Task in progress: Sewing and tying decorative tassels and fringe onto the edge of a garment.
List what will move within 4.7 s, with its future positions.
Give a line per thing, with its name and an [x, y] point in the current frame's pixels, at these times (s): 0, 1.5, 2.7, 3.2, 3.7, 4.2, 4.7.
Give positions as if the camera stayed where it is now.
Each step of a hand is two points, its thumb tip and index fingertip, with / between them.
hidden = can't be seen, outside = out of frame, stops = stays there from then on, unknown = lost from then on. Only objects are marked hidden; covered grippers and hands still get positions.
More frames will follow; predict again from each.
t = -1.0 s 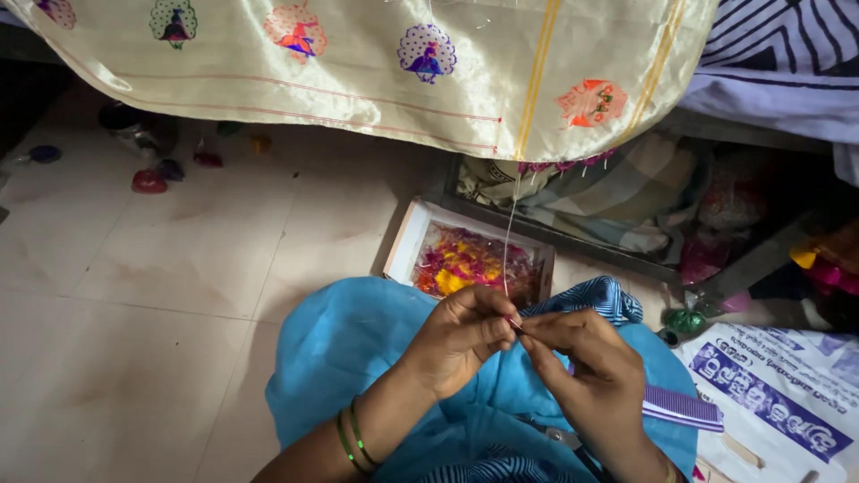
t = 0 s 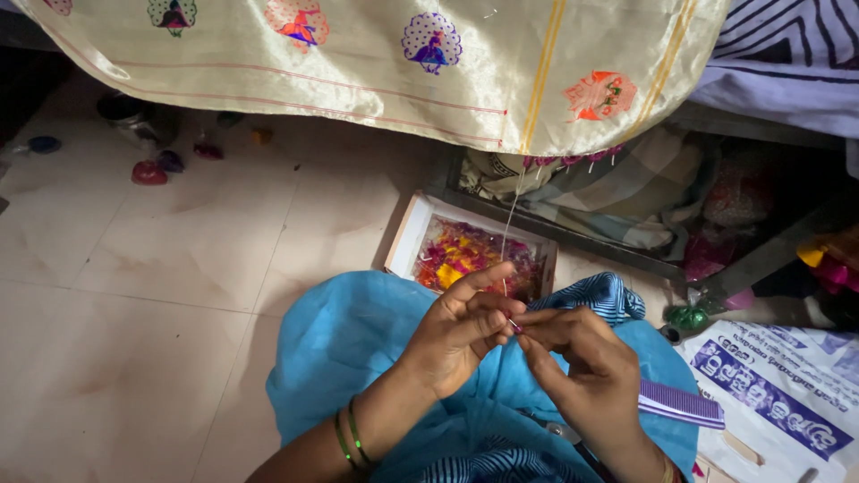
needle with white thread: [509, 302] [518, 207] [514, 209] [508, 217] [517, 197] [519, 174] [540, 261]
left hand: [499, 318]/[505, 269] [519, 186]/[522, 188] [505, 172]/[511, 177] [509, 175]/[514, 178] [508, 173]/[512, 177] [509, 172]/[503, 190] [504, 181]/[503, 177]
right hand: [525, 344]/[526, 334] [533, 220]/[527, 214] [526, 183]/[518, 176] [528, 190]/[522, 179] [532, 195]/[533, 188] [533, 175]/[535, 163] [569, 340]/[569, 333]

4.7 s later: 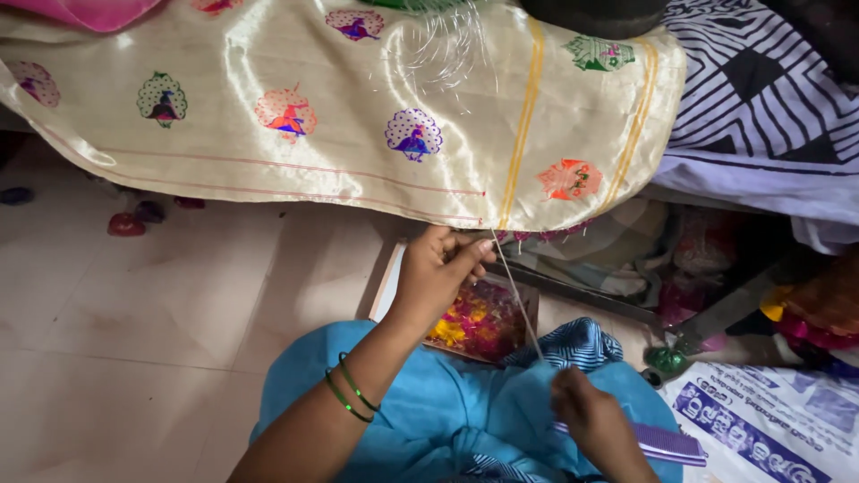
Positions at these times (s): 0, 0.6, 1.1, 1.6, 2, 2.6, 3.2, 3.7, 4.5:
needle with white thread: [523, 311] [558, 327] [534, 295] [500, 261] [497, 276] [492, 276] [496, 279] [488, 280] [475, 286]
left hand: [483, 244]/[483, 240] [484, 247]/[487, 241] [486, 259]/[477, 258] [486, 259]/[476, 261] [486, 255]/[474, 261] [484, 255]/[476, 260] [485, 252]/[478, 251] [478, 250]/[474, 248] [479, 258]/[475, 260]
right hand: [557, 392]/[555, 384] [675, 460]/[674, 450] [597, 280]/[583, 255] [540, 237]/[515, 226] [536, 257]/[501, 230] [532, 258]/[499, 232] [524, 255]/[504, 238] [473, 343]/[467, 334] [500, 262]/[487, 254]

